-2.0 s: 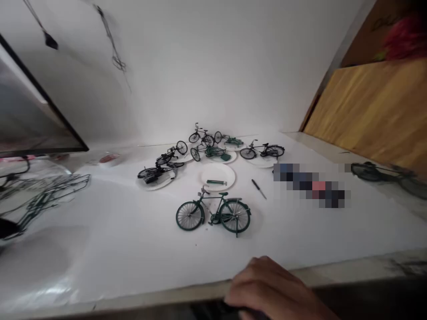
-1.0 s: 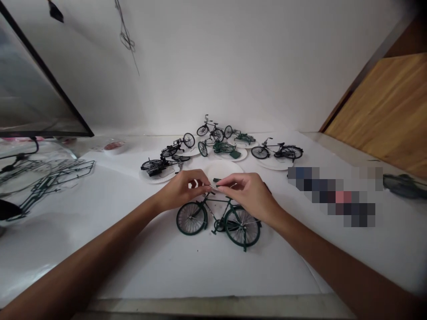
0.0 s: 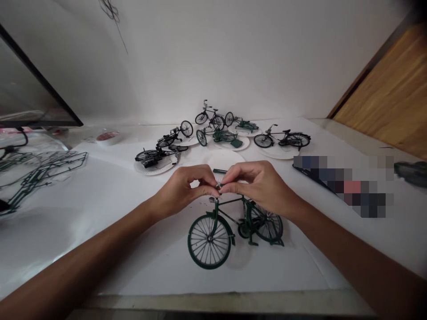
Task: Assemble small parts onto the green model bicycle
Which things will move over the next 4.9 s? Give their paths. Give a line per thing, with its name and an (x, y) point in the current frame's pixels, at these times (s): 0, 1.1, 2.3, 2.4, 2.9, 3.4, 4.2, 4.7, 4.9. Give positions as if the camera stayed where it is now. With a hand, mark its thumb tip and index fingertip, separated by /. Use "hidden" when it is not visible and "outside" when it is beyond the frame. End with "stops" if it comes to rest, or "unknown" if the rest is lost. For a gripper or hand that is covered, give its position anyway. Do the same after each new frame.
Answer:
green model bicycle: (234, 226) (258, 222) (256, 209) stops
left hand: (221, 195)/(218, 191) (208, 176)/(207, 181) (214, 198)/(221, 199) (217, 201)/(224, 203) (216, 189)/(223, 178) (217, 184)/(218, 171) (216, 182)/(221, 173) (226, 182)/(222, 194) (241, 183)/(229, 199)
right hand: (220, 190)/(223, 185) (234, 191)/(224, 194) (230, 176)/(229, 179) (232, 173)/(231, 178) (236, 170)/(234, 174) (223, 178)/(221, 178) (222, 175)/(230, 172) (244, 172)/(252, 172) (250, 185)/(255, 187)

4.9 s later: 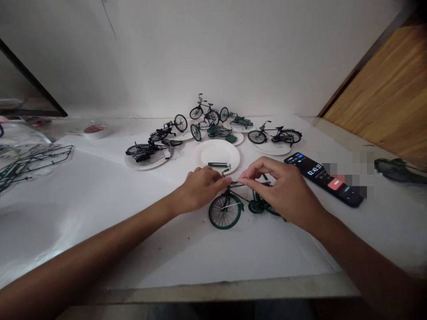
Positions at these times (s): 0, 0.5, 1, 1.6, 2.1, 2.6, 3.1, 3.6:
green model bicycle: (247, 201) (252, 204) (247, 201) (247, 203) (247, 205) (245, 205) (251, 209) (253, 208)
left hand: (234, 176)/(222, 193) (240, 177)/(243, 187) (239, 174)/(242, 185) (240, 176)/(242, 187) (241, 177)/(240, 188) (241, 177)/(239, 187) (240, 180)/(240, 188) (242, 181)/(241, 189)
right hand: (243, 179)/(248, 180) (251, 179)/(257, 184) (252, 183)/(253, 188) (252, 183)/(253, 189) (252, 184)/(255, 189) (251, 187)/(249, 189) (245, 182)/(256, 179) (244, 181)/(255, 177)

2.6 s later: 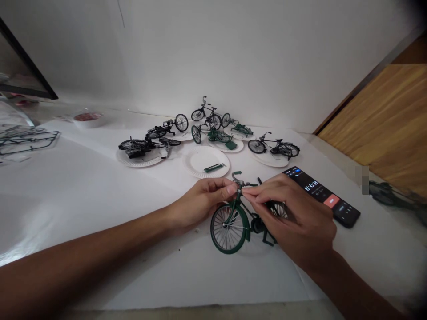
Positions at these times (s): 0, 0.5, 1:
right hand: (252, 198)/(252, 202) (245, 193)/(257, 191) (244, 191)/(256, 188)

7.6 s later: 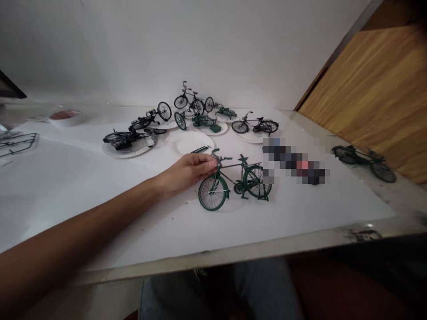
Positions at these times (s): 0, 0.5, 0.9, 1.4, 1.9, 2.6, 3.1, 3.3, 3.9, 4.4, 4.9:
green model bicycle: (234, 181) (234, 187) (230, 181) (230, 181) (230, 181) (230, 181) (230, 181) (231, 183) (224, 176) (223, 177) (224, 179)
left hand: (223, 162)/(216, 170) (222, 169)/(214, 178) (212, 161)/(212, 160) (220, 163)/(219, 153) (219, 170)/(224, 150) (217, 165)/(214, 149) (212, 158)/(212, 158) (214, 157)/(208, 172) (217, 149)/(217, 160) (218, 151)/(217, 162) (219, 153)/(218, 163)

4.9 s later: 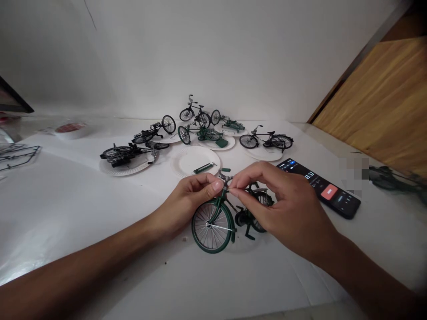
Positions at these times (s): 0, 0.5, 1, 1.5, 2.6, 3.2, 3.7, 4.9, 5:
green model bicycle: (232, 214) (236, 218) (238, 221) (240, 220) (238, 221) (236, 224) (227, 209) (228, 213) (228, 213)
left hand: (225, 181)/(224, 193) (227, 185)/(227, 195) (228, 187)/(229, 199) (221, 192)/(215, 196) (219, 192)/(220, 187) (226, 198)/(222, 204) (223, 179)/(220, 191) (223, 188)/(223, 196) (223, 188)/(221, 197)
right hand: (238, 188)/(241, 192) (239, 191)/(242, 196) (238, 191)/(244, 190) (238, 185)/(246, 185) (237, 187)/(245, 189) (241, 186)/(243, 188) (240, 185)/(248, 190) (243, 191)/(242, 202) (244, 192)/(243, 203)

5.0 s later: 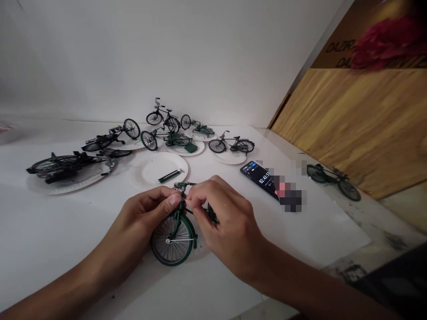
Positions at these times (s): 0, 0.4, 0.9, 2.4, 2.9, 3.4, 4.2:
green model bicycle: (187, 222) (189, 221) (187, 225) (189, 228) (189, 228) (192, 231) (187, 225)
left hand: (181, 197)/(181, 207) (179, 199)/(183, 201) (181, 200)/(184, 207) (183, 200)/(187, 204) (184, 199)/(186, 207) (186, 202)/(184, 212) (181, 196)/(190, 198)
right hand: (199, 200)/(195, 213) (196, 200)/(198, 208) (198, 201)/(195, 219) (187, 201)/(199, 195) (186, 202)/(199, 198) (185, 203)/(196, 202) (185, 202)/(189, 197)

